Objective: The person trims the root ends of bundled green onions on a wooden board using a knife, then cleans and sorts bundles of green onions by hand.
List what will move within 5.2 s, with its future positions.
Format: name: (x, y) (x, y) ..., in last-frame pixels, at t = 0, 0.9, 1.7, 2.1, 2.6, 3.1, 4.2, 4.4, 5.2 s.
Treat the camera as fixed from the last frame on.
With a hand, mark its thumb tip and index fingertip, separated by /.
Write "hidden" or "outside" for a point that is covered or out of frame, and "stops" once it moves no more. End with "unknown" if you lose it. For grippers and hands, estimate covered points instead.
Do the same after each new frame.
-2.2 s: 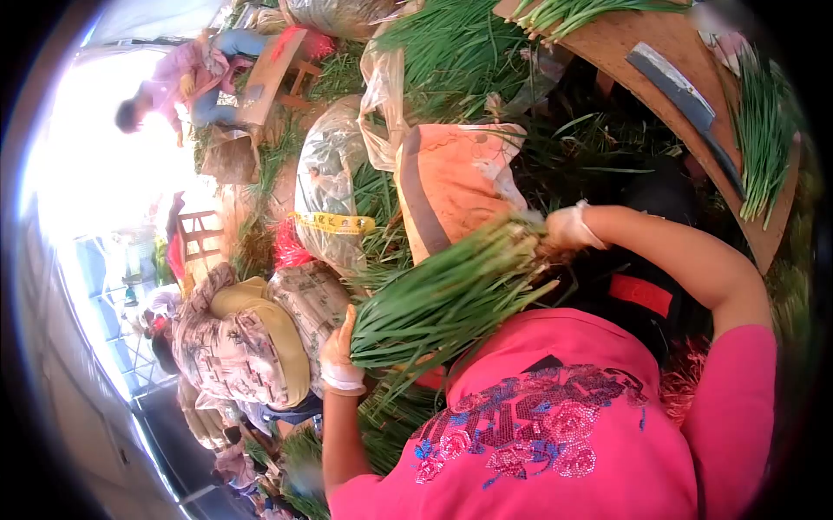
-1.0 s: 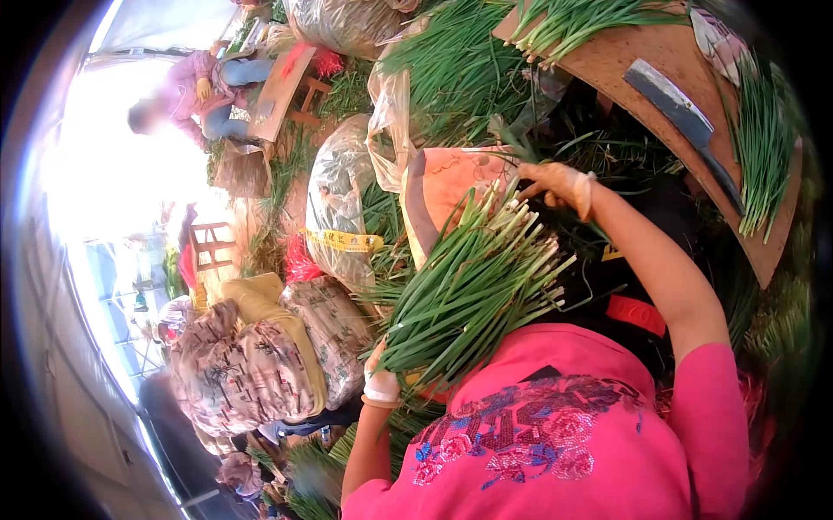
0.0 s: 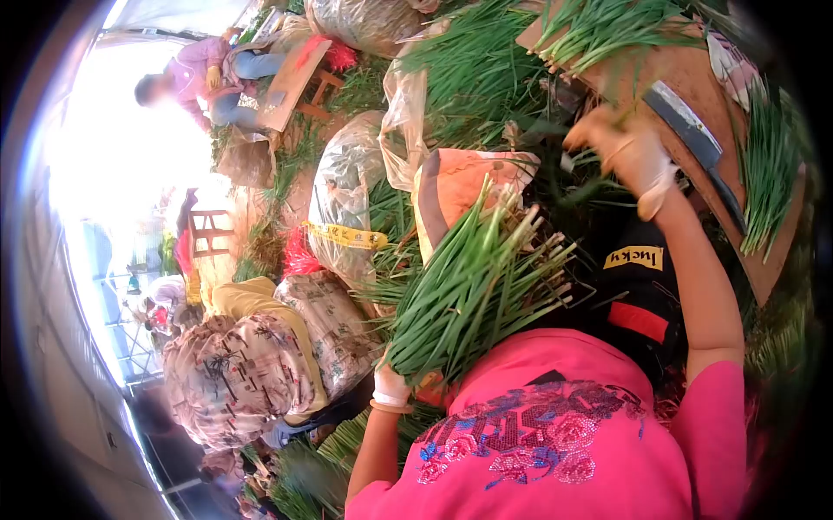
bunch of green onions: (474, 286) (468, 288) (452, 286) (458, 282) (461, 282) (476, 288) (479, 291) (478, 294) (471, 290)
left hand: (427, 364)/(407, 337) (422, 361)/(423, 344) (420, 377)/(425, 368) (424, 377)/(435, 369) (438, 380)/(446, 371) (441, 380)/(451, 377) (436, 374)/(442, 367) (436, 378)/(441, 368) (440, 379)/(441, 350)
right hand: (576, 131)/(572, 134) (584, 152)/(576, 169) (579, 170)/(574, 173) (550, 243)/(545, 248) (494, 285)/(493, 280) (655, 174)/(645, 166) (615, 192)/(619, 189) (550, 228)/(548, 217) (504, 239)/(504, 237)

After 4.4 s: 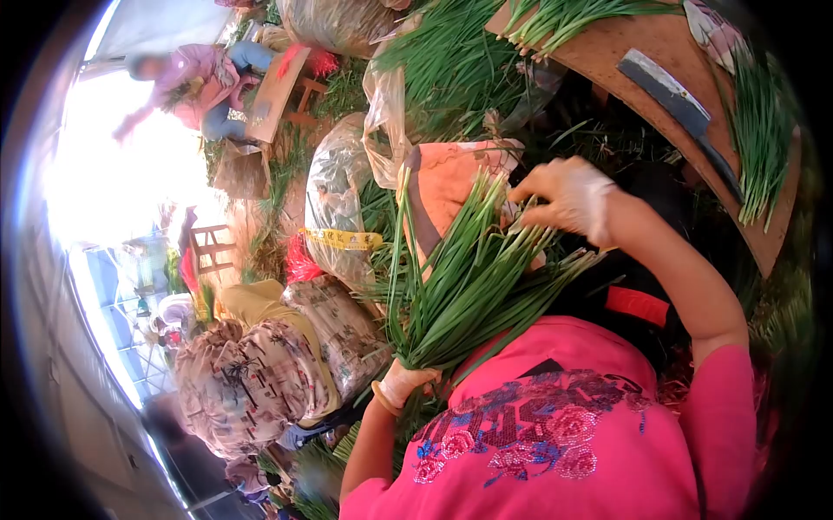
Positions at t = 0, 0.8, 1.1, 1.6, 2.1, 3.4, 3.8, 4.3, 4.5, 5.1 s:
bunch of green onions: (471, 286) (461, 283) (465, 281) (456, 310) (473, 320) (471, 297) (471, 280) (464, 290) (467, 290) (476, 285)
left hand: (436, 372)/(440, 362) (438, 374)/(438, 345) (435, 364)/(434, 338) (428, 380)/(412, 354) (416, 369)/(417, 333) (417, 384)/(412, 359) (424, 360)/(420, 336) (428, 360)/(424, 337) (426, 361)/(419, 333) (426, 365)/(410, 326)
right hand: (531, 215)/(530, 204) (489, 230)/(490, 227) (580, 143)/(585, 138) (424, 291)/(402, 284) (382, 241)/(365, 213) (431, 165)/(421, 188) (561, 175)/(555, 188) (462, 203)/(461, 192) (470, 199)/(478, 191) (506, 208)/(500, 207)

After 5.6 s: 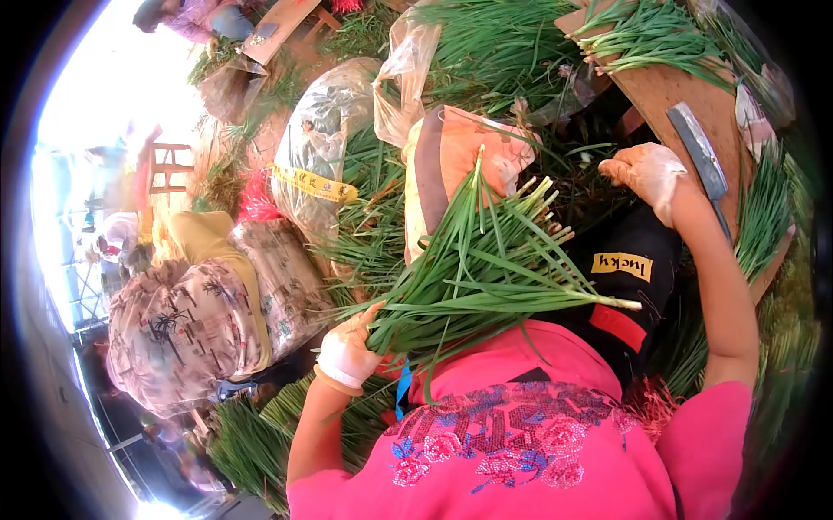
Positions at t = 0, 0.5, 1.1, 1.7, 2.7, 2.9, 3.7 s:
bunch of green onions: (471, 270) (474, 276) (454, 277) (450, 280) (478, 276) (483, 265) (490, 263)
left hand: (392, 345)/(383, 301) (398, 356)/(378, 307) (379, 343)/(380, 320) (386, 352)/(387, 332) (472, 262)/(476, 192) (483, 279)/(463, 195) (482, 275)/(457, 195)
right hand: (601, 163)/(616, 175) (588, 343)/(575, 316) (527, 228)/(520, 184) (516, 40)/(502, 43) (529, 213)/(492, 181) (526, 265)/(484, 254) (545, 181)/(543, 180)

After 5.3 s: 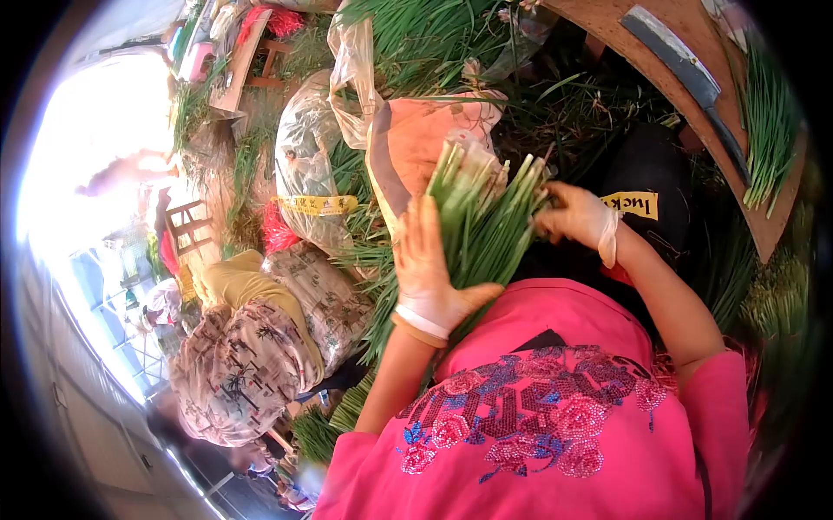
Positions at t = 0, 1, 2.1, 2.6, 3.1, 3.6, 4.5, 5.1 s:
bunch of green onions: (479, 240) (443, 220) (429, 225) (424, 216) (424, 226) (425, 214) (408, 244) (448, 223)
left hand: (477, 276)/(424, 197) (466, 267)/(388, 203) (386, 230)/(379, 203) (412, 228)/(359, 187) (415, 221)/(389, 181) (385, 210)/(392, 190) (422, 226)/(363, 171) (467, 281)/(398, 212)
right hand: (539, 210)/(536, 189) (459, 232)/(460, 232) (451, 83)/(435, 82) (434, 177)/(426, 170) (414, 192)/(426, 211) (447, 165)/(445, 150) (431, 125)/(417, 109) (505, 188)/(495, 187)

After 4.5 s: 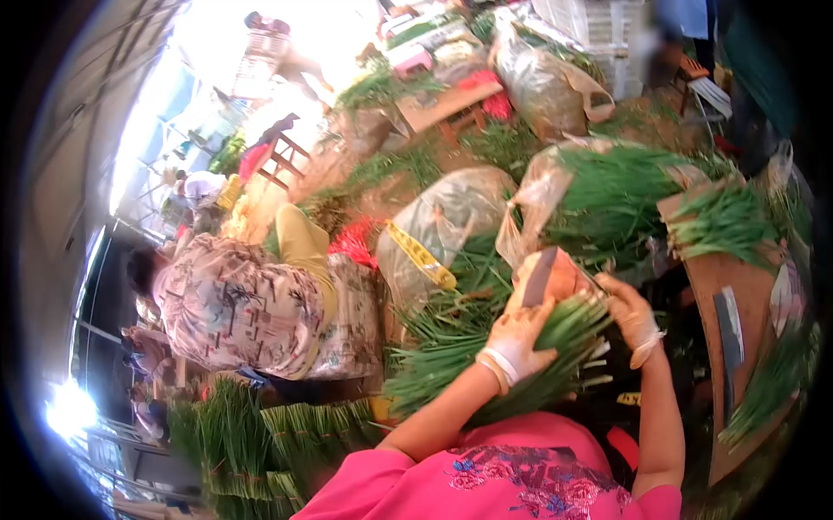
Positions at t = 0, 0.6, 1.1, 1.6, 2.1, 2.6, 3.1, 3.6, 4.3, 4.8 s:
bunch of green onions: (534, 354) (552, 357) (553, 351) (555, 355) (557, 353) (558, 346) (548, 347) (543, 344) (541, 354) (531, 352)
left hand: (549, 349)/(547, 290) (540, 401)/(545, 331) (539, 389)/(537, 324) (544, 409)/(533, 333) (541, 396)/(532, 330) (543, 392)/(528, 325) (533, 404)/(528, 331) (528, 391)/(518, 324) (513, 364)/(513, 326) (491, 343)/(500, 329)
right hand: (605, 299)/(600, 282) (594, 359)/(583, 354) (586, 341)/(572, 337) (592, 332)/(592, 316) (661, 330)/(650, 325) (749, 328)/(735, 334) (576, 372)/(581, 365) (702, 312)/(690, 318) (580, 339)/(583, 328) (579, 327)/(591, 318)

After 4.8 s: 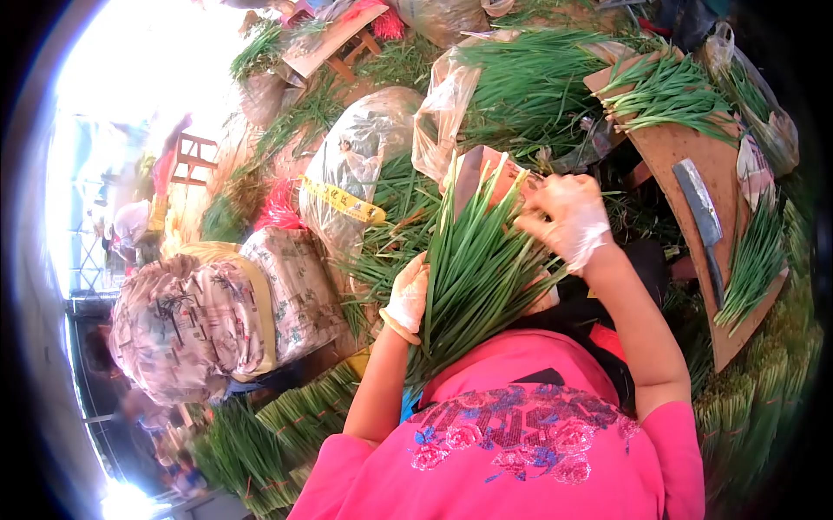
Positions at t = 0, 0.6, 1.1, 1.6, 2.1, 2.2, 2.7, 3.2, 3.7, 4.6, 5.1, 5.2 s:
bunch of green onions: (476, 266) (480, 263) (471, 270) (482, 263) (493, 257) (495, 258) (477, 265) (481, 274) (481, 266) (487, 261) (497, 261) (496, 259)
left hand: (429, 268)/(436, 250) (438, 260)/(437, 237) (442, 261)/(443, 241) (452, 262)/(438, 218) (489, 287)/(455, 215) (495, 303)/(468, 221) (452, 261)/(447, 221) (453, 267)/(449, 231) (450, 261)/(444, 227) (466, 277)/(448, 227) (484, 285)/(465, 223) (478, 276)/(456, 219)
right hand: (523, 226)/(535, 212) (563, 258)/(564, 256) (474, 224)/(476, 216) (496, 176)/(499, 145) (544, 250)/(545, 215) (527, 236)/(525, 208) (513, 272)/(519, 250) (460, 232)/(470, 223) (509, 291)/(526, 277) (503, 324)/(506, 330) (532, 215)/(532, 183) (563, 195)/(565, 187)

